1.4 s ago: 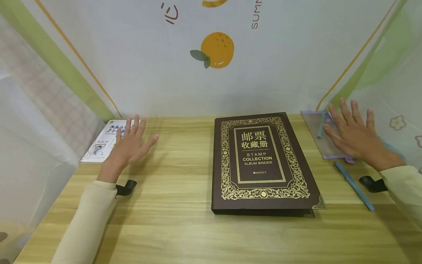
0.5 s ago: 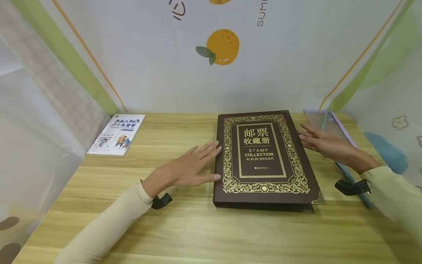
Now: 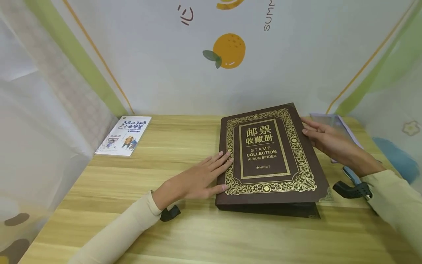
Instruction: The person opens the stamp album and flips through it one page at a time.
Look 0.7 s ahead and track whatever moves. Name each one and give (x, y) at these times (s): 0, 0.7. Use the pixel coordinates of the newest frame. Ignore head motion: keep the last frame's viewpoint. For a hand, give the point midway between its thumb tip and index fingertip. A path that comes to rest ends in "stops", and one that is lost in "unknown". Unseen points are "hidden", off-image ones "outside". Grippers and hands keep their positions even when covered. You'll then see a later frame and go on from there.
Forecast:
brown stamp album binder: (267, 158) (257, 152)
left hand: (231, 173) (222, 165)
right hand: (302, 122) (277, 90)

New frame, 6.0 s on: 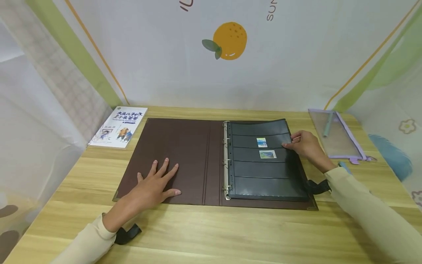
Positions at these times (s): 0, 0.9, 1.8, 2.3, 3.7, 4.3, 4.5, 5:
black album page with two blue landscape stamps: (264, 158) (264, 154) (268, 153) (260, 138) (224, 135) (204, 138) (195, 145) (193, 156)
right hand: (288, 142) (290, 133) (301, 135) (282, 109) (245, 183) unknown

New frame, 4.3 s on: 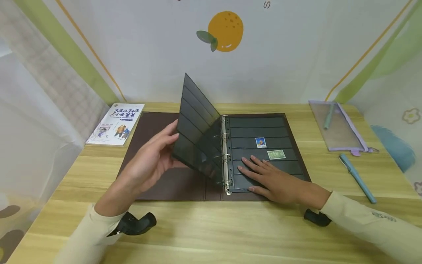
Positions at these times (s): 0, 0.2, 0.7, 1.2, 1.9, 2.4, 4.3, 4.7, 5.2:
black album page with two blue landscape stamps: (200, 134) (192, 141) (191, 152) stops
black album page with blue and green stamps: (262, 153) (262, 153) (262, 153) (262, 153) (262, 153) (264, 153) hidden (265, 137) (256, 132)
left hand: (181, 125) (165, 127) (159, 149) (189, 162) unknown

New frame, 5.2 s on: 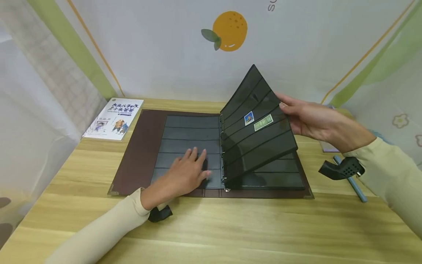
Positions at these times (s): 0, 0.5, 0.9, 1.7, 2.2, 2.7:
black album page with blue and green stamps: (258, 130) (247, 121) (215, 125) (189, 137) (190, 149) (190, 149)
left hand: (211, 161) (241, 146) (217, 141) (158, 110) (164, 139) (196, 155)
right hand: (276, 96) (255, 89) (220, 98) (239, 175) unknown

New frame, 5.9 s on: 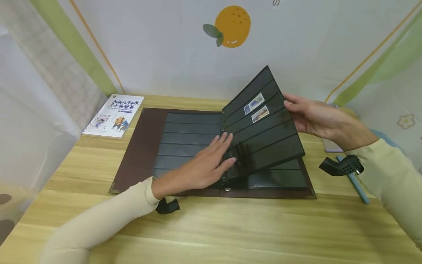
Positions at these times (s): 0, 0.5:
black album page with two wide scenic stamps: (263, 128) (246, 120)
left hand: (231, 147) (239, 138)
right hand: (280, 95) (257, 84)

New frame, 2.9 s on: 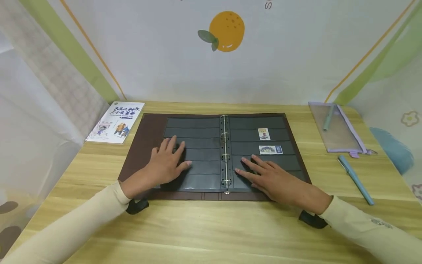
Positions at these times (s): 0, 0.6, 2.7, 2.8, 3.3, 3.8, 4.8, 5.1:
black album page with figure and building stamps: (262, 153) (263, 153) hidden (266, 137) (260, 133) (247, 126) (196, 135) (192, 137)
left hand: (185, 153) (203, 162) (203, 162) (203, 162) (210, 156) (238, 145) (189, 130) (175, 112)
right hand: (244, 178) (276, 138) unknown

